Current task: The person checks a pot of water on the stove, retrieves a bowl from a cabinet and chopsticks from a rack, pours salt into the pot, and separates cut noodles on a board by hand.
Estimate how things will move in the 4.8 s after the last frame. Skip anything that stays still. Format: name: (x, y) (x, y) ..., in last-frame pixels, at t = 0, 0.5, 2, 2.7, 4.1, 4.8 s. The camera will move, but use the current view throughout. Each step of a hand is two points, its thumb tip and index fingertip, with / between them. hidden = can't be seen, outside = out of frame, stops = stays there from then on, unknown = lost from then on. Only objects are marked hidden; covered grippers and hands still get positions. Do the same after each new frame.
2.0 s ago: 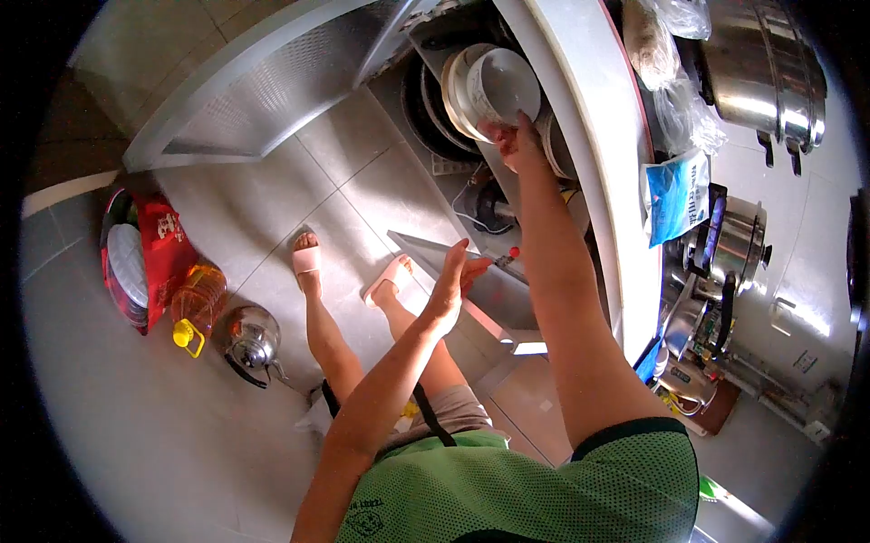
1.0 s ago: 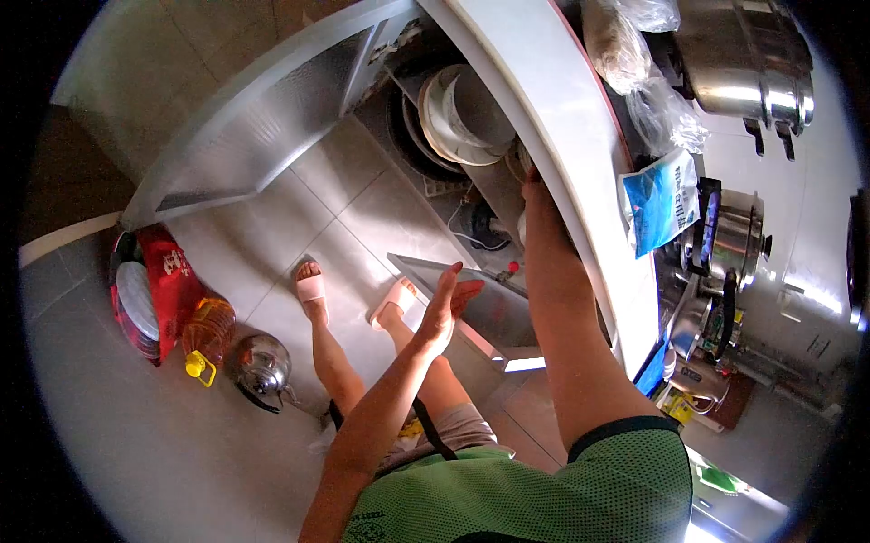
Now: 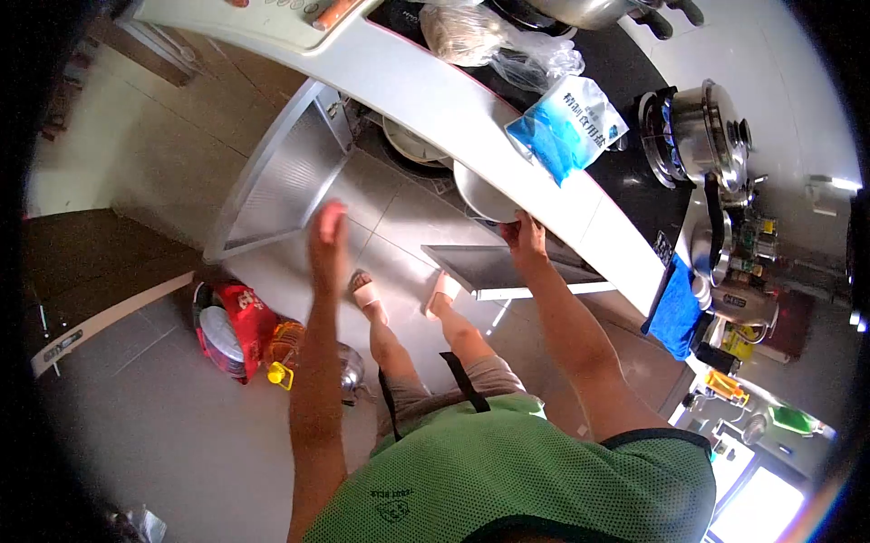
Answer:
large white bowl: (488, 190) (422, 223) (675, 302) (673, 288) (667, 291) (667, 291)
steel saucepan lid with black knob: (727, 134) (727, 134) (727, 134) (727, 134) (728, 137) (762, 143)
aluminium-framed cabinet door: (285, 174) (293, 171) (425, 187) (425, 187) hidden hidden
aluminium-framed cabinet door: (500, 271) (549, 268) (605, 285) hidden hidden hidden
left hand: (344, 217)/(338, 204) (240, 217)/(232, 192) (426, 205)/(386, 179) (643, 235)/(645, 209) (666, 208)/(662, 201) (673, 233)/(672, 226)
right hand: (516, 210)/(513, 206) (473, 227)/(470, 235) (672, 341)/(663, 338) (672, 322)/(664, 320) (740, 132)/(746, 136) (780, 143)/(778, 144)

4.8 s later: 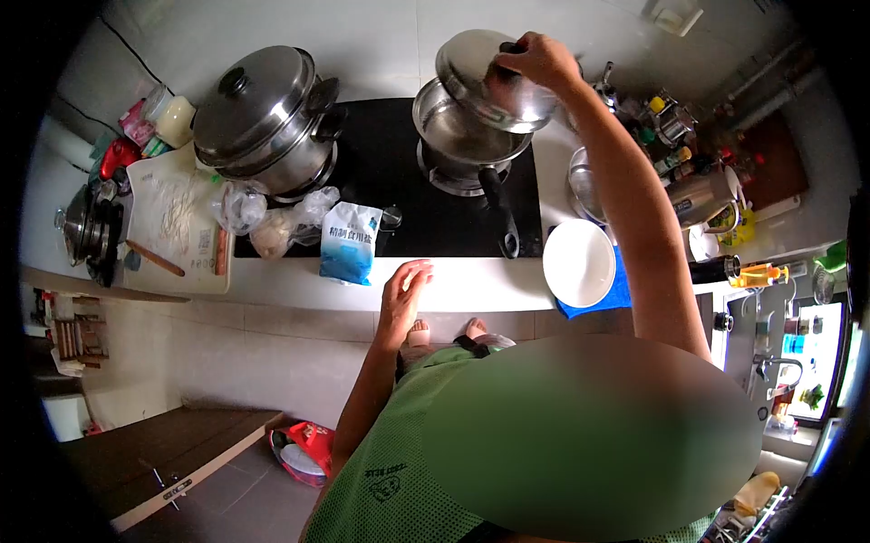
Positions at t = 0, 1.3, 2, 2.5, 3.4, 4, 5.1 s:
steel saucepan lid with black knob: (496, 80) (471, 108) (468, 116) (457, 118) stops
left hand: (424, 273)/(428, 264) (411, 281)/(417, 272) (405, 281)/(410, 274) (408, 289)/(410, 279) (368, 283)/(373, 280) (369, 295)/(373, 290) (371, 295)/(376, 289)
right hand: (501, 60)/(523, 51) (473, 99)/(486, 77) (468, 107)/(482, 84) (447, 105)/(456, 74) (451, 110)/(458, 94) (463, 110)/(467, 85) (473, 108)/(473, 82)

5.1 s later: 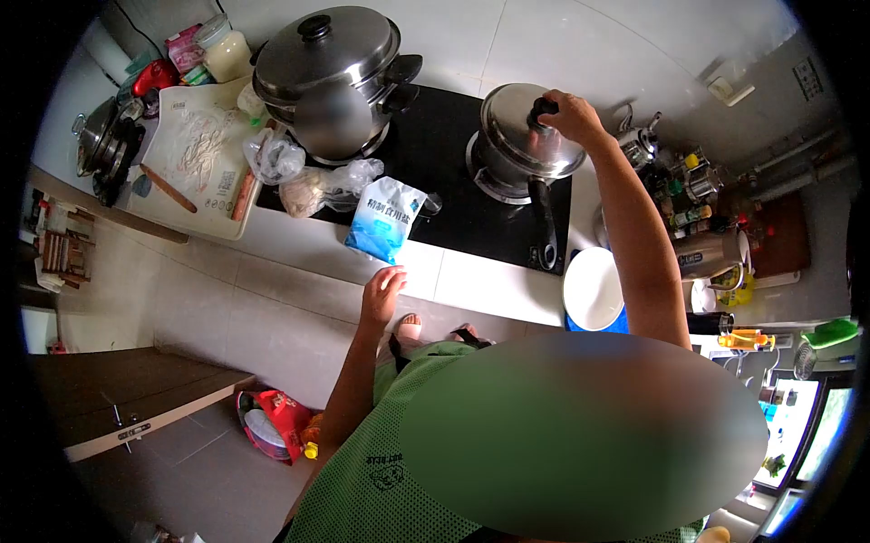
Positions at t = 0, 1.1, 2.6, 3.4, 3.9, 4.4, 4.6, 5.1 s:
left hand: (398, 275)/(403, 270) (399, 276)/(403, 271) (634, 404)/(616, 411) (691, 530)/(689, 531) (724, 521)/(721, 523) (727, 520)/(723, 522) (728, 517)/(724, 519) (730, 511)/(725, 513)
right hand: (542, 122)/(545, 99) (541, 123)/(545, 99) (670, 412)/(668, 413) outside unknown

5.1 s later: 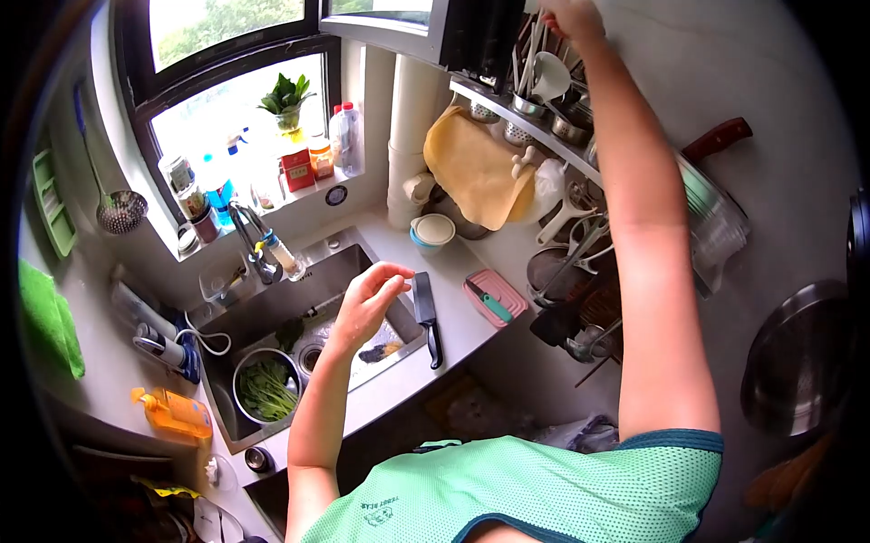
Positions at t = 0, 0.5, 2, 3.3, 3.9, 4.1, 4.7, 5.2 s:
pair of white chopsticks: (533, 52) (537, 43) (577, 104) (511, 274) outside outside hidden hidden
left hand: (403, 277)/(412, 277) (399, 280)/(408, 278) (414, 288)/(422, 287) (402, 344)/(410, 314) outside outside unknown
right hand: (532, 0)/(535, 9) outside (534, 7)/(538, 21) (535, 125)/(517, 138) (268, 540)/outside outside unknown

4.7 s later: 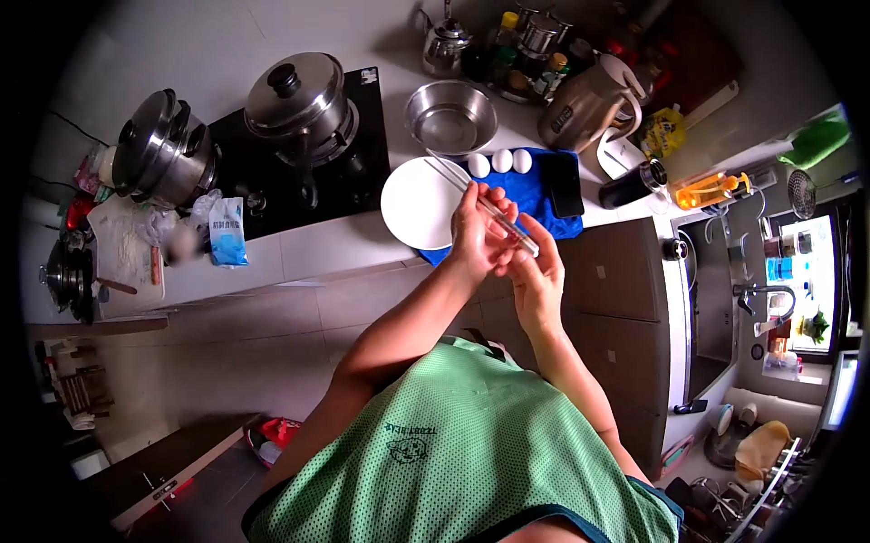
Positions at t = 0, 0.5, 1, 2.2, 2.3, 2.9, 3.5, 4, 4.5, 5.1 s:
pair of white chopsticks: (481, 204) (475, 150) (497, 118) (469, 124) stops
left hand: (475, 181)/(488, 192) (481, 140)/(497, 145) (459, 166)/(479, 168) (368, 237)/(385, 261) (369, 243)/(383, 263) (313, 269)/(334, 263) (254, 306)/(266, 303) (255, 319)/(265, 317) (222, 369)/(226, 365) (195, 314)/(199, 309)
right hand: (518, 249)/(523, 218) (544, 149)/(525, 150) (548, 116)/(536, 118) (505, 107)/(501, 111) (505, 107)/(501, 111) (545, 126)/(540, 128) (391, 195)/(385, 192) (336, 263)/(333, 263) (268, 328)/(273, 324) (247, 284)/(252, 284)

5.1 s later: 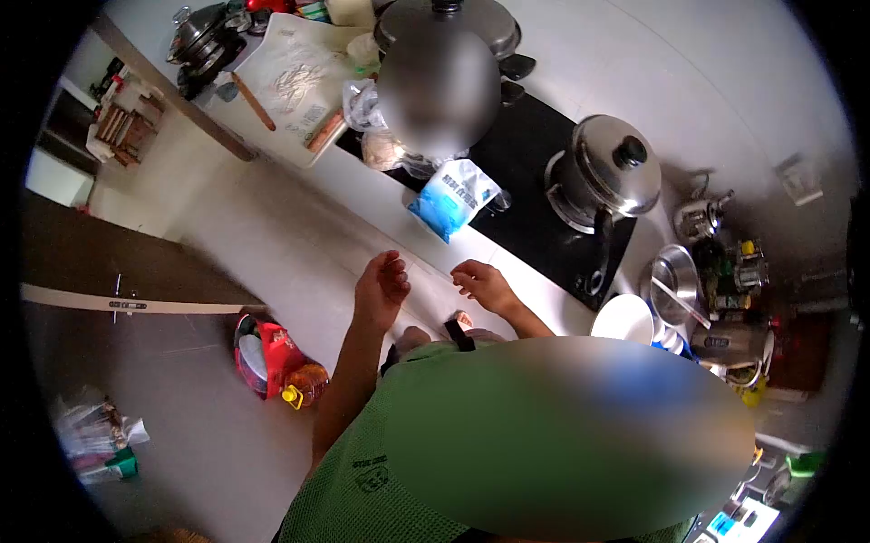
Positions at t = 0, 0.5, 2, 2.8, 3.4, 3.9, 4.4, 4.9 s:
left hand: (381, 255)/(392, 256) (351, 193)/(360, 195) (361, 167)/(370, 175) (368, 168)/(376, 174) (370, 172)/(374, 171) (371, 173)/(378, 161) (331, 141)/(363, 153) (358, 164)/(350, 179)
right hand: (457, 276)/(455, 276) (427, 233)/(429, 233) (412, 224)/(422, 218) (409, 225)/(418, 218) (399, 224)/(408, 216) (393, 227)/(404, 219) (389, 227)/(400, 218) (394, 221)/(404, 210)

